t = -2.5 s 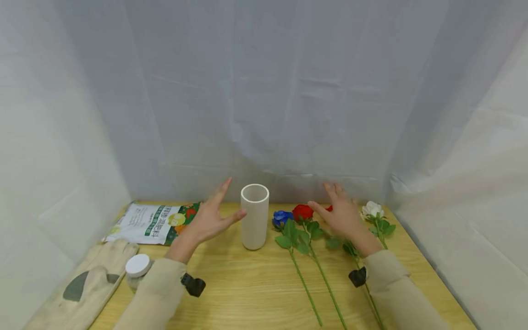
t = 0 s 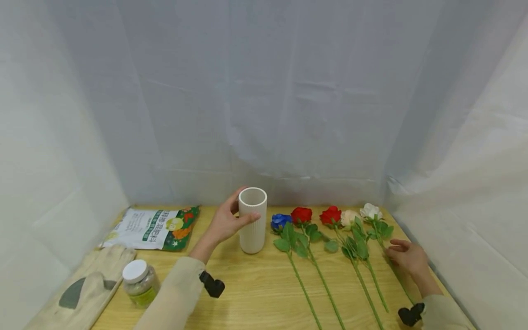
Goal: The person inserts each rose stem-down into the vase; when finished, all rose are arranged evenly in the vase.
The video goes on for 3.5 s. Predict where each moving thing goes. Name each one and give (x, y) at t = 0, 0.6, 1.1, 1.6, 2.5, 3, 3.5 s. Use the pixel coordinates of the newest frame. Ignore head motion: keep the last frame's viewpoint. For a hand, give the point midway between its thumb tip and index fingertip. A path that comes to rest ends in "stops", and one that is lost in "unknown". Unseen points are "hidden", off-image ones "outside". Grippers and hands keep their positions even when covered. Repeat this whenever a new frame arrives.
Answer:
white rose: (380, 237) (380, 239) (382, 236) (383, 214) (368, 196) (365, 179) (358, 166)
right hand: (377, 242) (375, 248) (377, 244) (375, 223) (348, 199) (343, 186) (332, 172)

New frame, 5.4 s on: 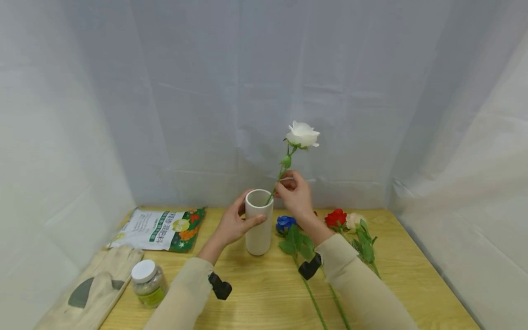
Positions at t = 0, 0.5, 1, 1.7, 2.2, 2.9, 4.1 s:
white rose: (285, 165) (270, 168) (262, 175) (255, 172) stops
right hand: (270, 181) (261, 185) (257, 192) (263, 190) (305, 185) (341, 204) (370, 238)

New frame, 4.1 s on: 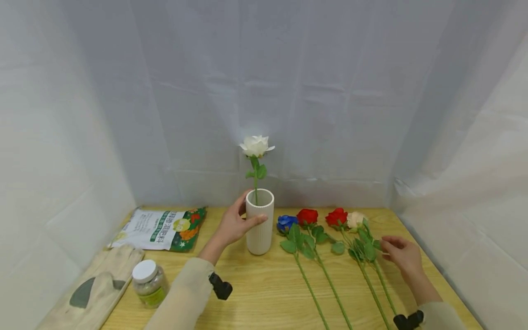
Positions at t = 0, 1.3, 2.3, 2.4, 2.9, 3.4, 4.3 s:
peach rose: (368, 244) (367, 245) (365, 220) (363, 215) (350, 199) (342, 184) (326, 159)
right hand: (371, 238) (366, 253) (360, 231) (357, 227) (342, 210) (333, 192) (312, 168)

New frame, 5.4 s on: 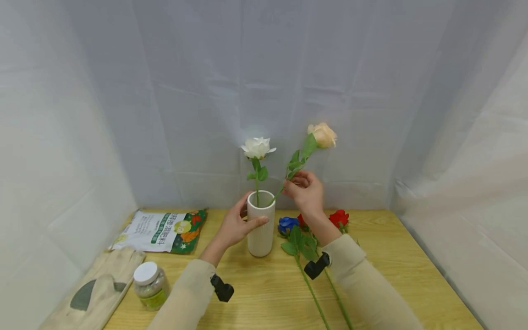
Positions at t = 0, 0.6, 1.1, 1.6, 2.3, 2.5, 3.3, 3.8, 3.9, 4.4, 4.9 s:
peach rose: (297, 162) (278, 168) (274, 178) (269, 187) stops
red rose: (346, 235) (346, 235) (346, 235) (346, 235) (346, 235) (346, 235) (346, 235) (346, 235) (346, 235) (352, 251) (351, 251)
right hand: (281, 178) (269, 186) (266, 189) (263, 193) (304, 195) (317, 197) (339, 217) (348, 232) (350, 234) (349, 248) (349, 252)

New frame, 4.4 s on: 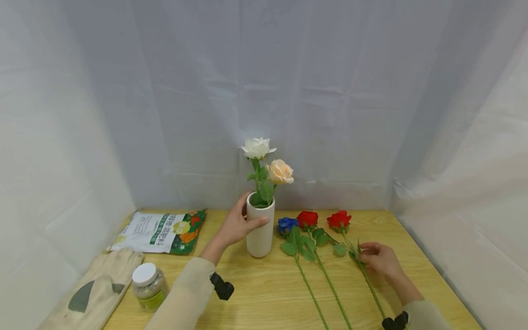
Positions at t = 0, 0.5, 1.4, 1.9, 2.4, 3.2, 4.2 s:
red rose: (354, 252) (354, 252) (359, 241) (355, 230) (353, 220) (352, 189) (355, 161)
right hand: (349, 248) (348, 252) (351, 240) (347, 231) (342, 223) (341, 193) (344, 168)

